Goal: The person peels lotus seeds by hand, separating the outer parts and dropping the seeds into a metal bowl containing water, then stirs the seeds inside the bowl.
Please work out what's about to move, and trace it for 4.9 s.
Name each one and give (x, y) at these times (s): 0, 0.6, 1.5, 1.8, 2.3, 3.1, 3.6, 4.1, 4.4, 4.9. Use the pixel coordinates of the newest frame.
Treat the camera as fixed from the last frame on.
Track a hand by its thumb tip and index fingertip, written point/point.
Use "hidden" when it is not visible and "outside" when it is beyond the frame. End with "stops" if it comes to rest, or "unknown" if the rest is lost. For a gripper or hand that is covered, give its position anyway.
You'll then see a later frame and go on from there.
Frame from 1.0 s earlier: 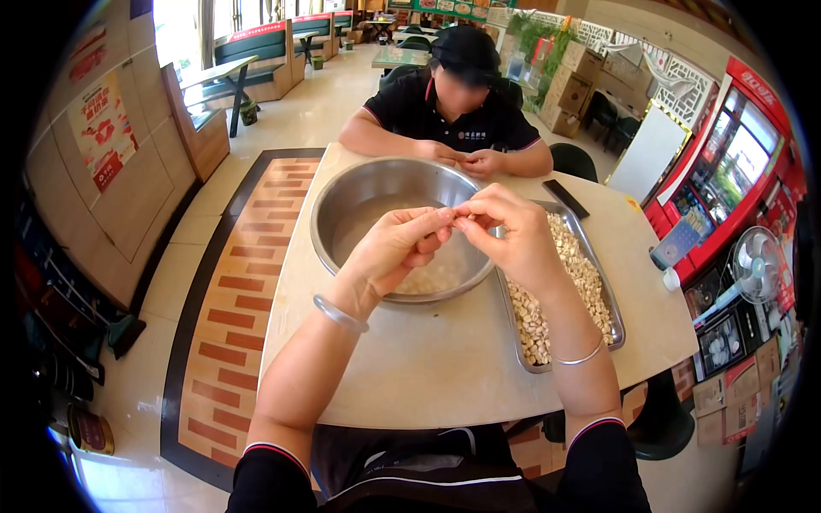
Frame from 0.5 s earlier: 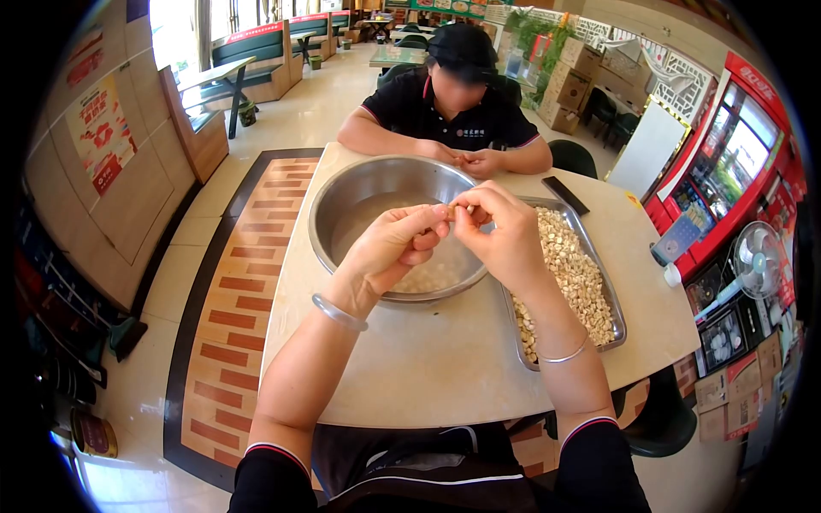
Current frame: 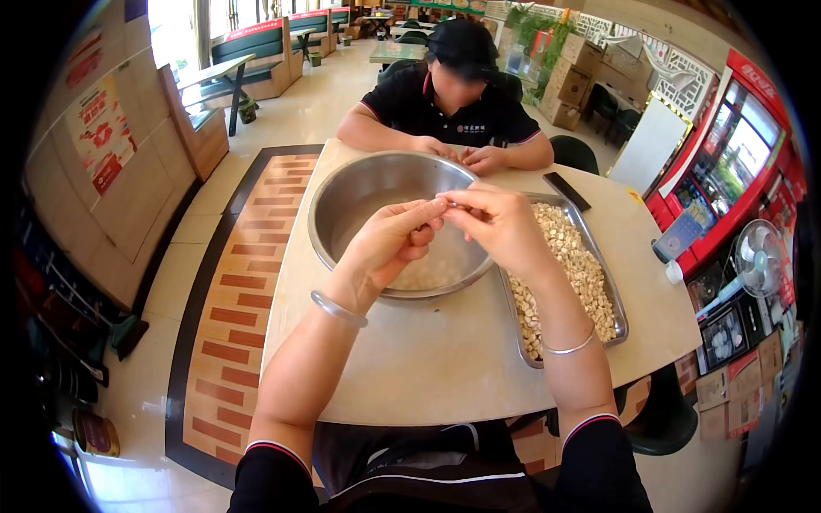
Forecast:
pale lotus seed: hidden (422, 240) (450, 209) (441, 205) (429, 198) hidden hidden hidden hidden hidden
left hand: (433, 195)/(444, 215) (409, 173)/(451, 210) (438, 200)/(442, 206) (402, 182)/(407, 186) (418, 190)/(426, 195) (406, 172)/(427, 192) (384, 164)/(423, 192) (427, 199)/(432, 202) (428, 200)/(438, 205) (433, 201)/(440, 215)
right hand: (452, 215)/(447, 197) (435, 227)/(429, 218) (457, 210)/(454, 205) (447, 261)/(447, 256) (434, 202)/(426, 185) (497, 191)/(496, 182) (416, 224)/(419, 217) (445, 209)/(443, 196) (446, 209)/(445, 196) (452, 216)/(449, 201)

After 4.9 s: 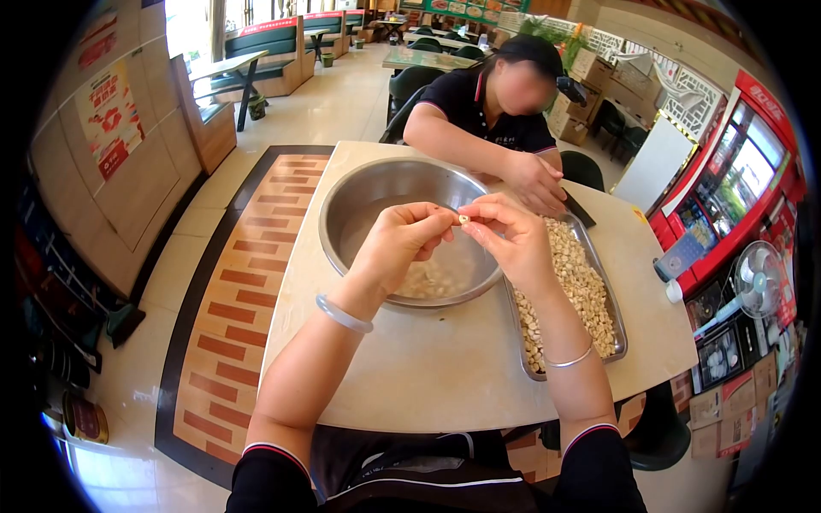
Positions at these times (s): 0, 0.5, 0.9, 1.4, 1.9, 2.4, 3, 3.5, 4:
pale lotus seed: (463, 219) (461, 226) (474, 234) hidden hidden hidden hidden hidden hidden
left hand: (450, 212)/(456, 226) (453, 221)/(455, 236) (458, 223)/(463, 239) (410, 195)/(441, 198) (431, 207)/(452, 204) (418, 264)/(427, 251) (430, 282)/(444, 267) (437, 266)/(435, 257) (427, 250)/(430, 244)
right hand: (468, 228)/(466, 212) (468, 232)/(466, 220) (476, 239)/(478, 228) (449, 257)/(441, 238) (468, 229)/(462, 226) (465, 265)/(458, 258) (469, 248)/(461, 240) (509, 360)/(507, 355) (486, 371)/(481, 367)

